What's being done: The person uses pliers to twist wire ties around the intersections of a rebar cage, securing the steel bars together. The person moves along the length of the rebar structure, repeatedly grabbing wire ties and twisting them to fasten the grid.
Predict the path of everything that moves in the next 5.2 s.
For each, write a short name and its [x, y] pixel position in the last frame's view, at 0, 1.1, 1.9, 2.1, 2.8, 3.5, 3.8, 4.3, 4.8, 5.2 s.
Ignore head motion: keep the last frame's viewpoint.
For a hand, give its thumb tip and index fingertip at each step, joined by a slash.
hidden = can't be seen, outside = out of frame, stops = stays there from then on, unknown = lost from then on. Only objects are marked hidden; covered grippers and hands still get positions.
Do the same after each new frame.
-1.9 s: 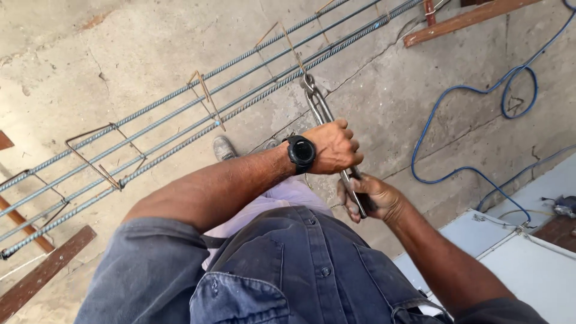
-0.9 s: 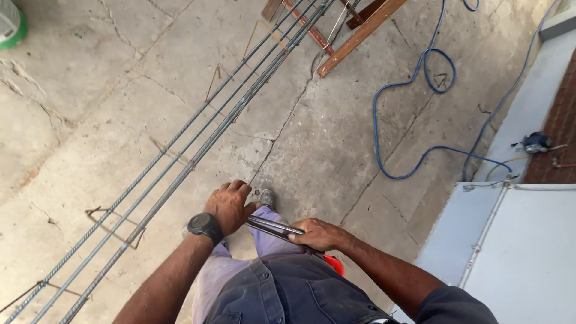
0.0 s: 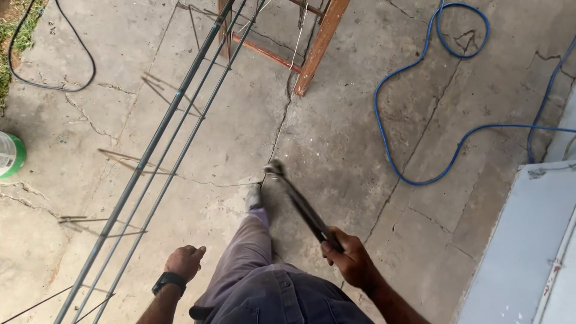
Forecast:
long steel pliers: [304, 208] [431, 133] [457, 82] outside outside [381, 18] [367, 87] [325, 214] [226, 319] outside
bundle of thin tie wire: hidden hidden hidden hidden outside [359, 115] [337, 217] outside outside outside
left hand: [203, 248]/[200, 261] [322, 4]/[311, 9] outside outside outside [362, 100]/[351, 117] [355, 182]/[345, 205] [355, 295]/[363, 323] outside outside
right hand: [325, 244]/[316, 236] [421, 136]/[419, 144] [444, 83]/[445, 95] outside/[436, 6] outside [363, 14]/[367, 27] [364, 103]/[367, 104] [336, 219]/[341, 204] [244, 323]/[244, 311] outside

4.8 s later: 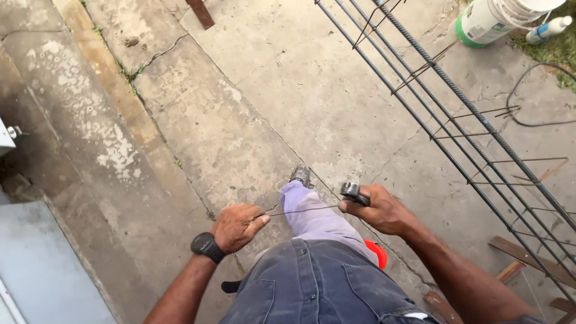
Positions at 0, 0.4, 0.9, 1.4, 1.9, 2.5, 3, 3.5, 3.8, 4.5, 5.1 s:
long steel pliers: [356, 195] [366, 103] [414, 54] [406, 23] [388, 25] [386, 27] [386, 34] [384, 39] [395, 19] [378, 34] [380, 27]
bundle of thin tie wire: [248, 219] [312, 115] [328, 39] [357, 25] [353, 25] [357, 25] [360, 23] [354, 37] [360, 24] [357, 28] [359, 23]
left hand: [268, 218]/[261, 222] [328, 117]/[333, 116] [331, 37]/[339, 37] [368, 21]/[374, 23] [369, 28]/[369, 29] [372, 22]/[365, 27] [373, 18]/[369, 24] [371, 33]/[367, 35] [377, 20]/[365, 27] [374, 26]/[370, 29] [373, 21]/[368, 26]
right hand: [342, 207]/[355, 214] [350, 108]/[361, 117] [401, 37]/[405, 39] [397, 5]/[399, 6] [380, 11]/[381, 10] [384, 7]/[382, 13] [389, 8]/[383, 21] [390, 17]/[381, 29] outside/[394, 3] [389, 9]/[383, 20] [389, 3]/[383, 12]

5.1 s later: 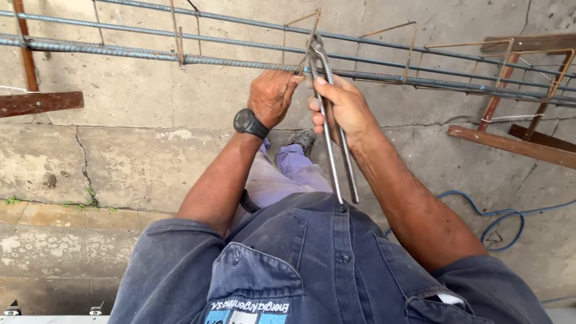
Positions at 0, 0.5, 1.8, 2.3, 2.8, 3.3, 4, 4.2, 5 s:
long steel pliers: [328, 115] [352, 98] [314, 119] [354, 98] [340, 85] [320, 89] [340, 98] [334, 91] [326, 84]
bundle of thin tie wire: [285, 88] [256, 98] [270, 92] [264, 92] [255, 86] [240, 100] [241, 111] [232, 118] [243, 108]
left hand: [300, 78]/[294, 78] [301, 86]/[301, 86] [292, 89]/[299, 92] [302, 88]/[301, 87] [305, 85]/[306, 69] [303, 88]/[296, 89] [306, 84]/[294, 87] [304, 83]/[293, 82] [307, 84]/[295, 57]
right hand: [317, 81]/[313, 82] [343, 92]/[337, 98] [317, 132]/[328, 136] [332, 94]/[337, 101] [322, 61]/[323, 71] [305, 96]/[319, 98] [319, 100]/[330, 91] [315, 92]/[322, 98] [314, 76]/[307, 70]

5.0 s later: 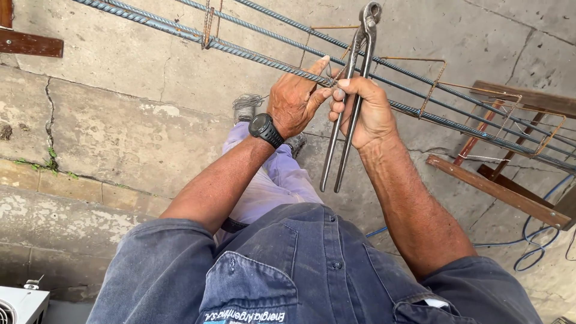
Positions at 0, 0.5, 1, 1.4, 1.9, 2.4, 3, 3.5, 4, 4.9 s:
long steel pliers: [352, 95] [356, 102] [351, 103] [351, 104] [350, 102] [343, 105] [342, 100] [339, 99] [362, 146] [322, 172]
bundle of thin tie wire: [259, 100] [268, 94] [264, 72] [250, 88] [241, 107] [263, 143] [276, 192] [279, 218] [247, 211] [253, 207]
left hand: [331, 90]/[325, 60] [328, 88]/[329, 59] [328, 87]/[330, 72] [330, 85]/[321, 86] [326, 89]/[320, 88] [324, 91]/[314, 98] [314, 115]/[318, 110] [321, 121]/[312, 124] [311, 113]/[316, 116] [319, 118]/[310, 133]
right hand: [342, 84]/[335, 76] [347, 84]/[333, 72] [354, 70]/[341, 70] [359, 68]/[346, 67] [348, 72]/[344, 81] [326, 95]/[337, 80] [319, 91]/[334, 84] [323, 97]/[335, 89] [336, 159]/[324, 168] [313, 181]/[318, 156]

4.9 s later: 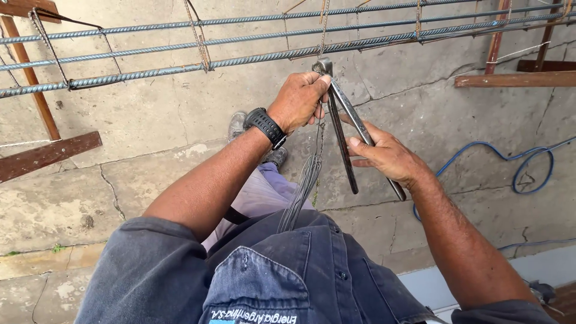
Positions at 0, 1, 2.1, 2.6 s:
long steel pliers: [353, 128] [338, 119] [335, 134] [324, 112]
bundle of thin tie wire: [306, 184] [303, 189] [344, 177] hidden
left hand: [328, 82]/[327, 99] [345, 93]/[329, 107] [336, 76]/[336, 100] [348, 87]/[334, 101]
right hand: [347, 138]/[342, 117] [333, 132]/[339, 140] [324, 181]/[330, 178] [324, 148]/[331, 146]

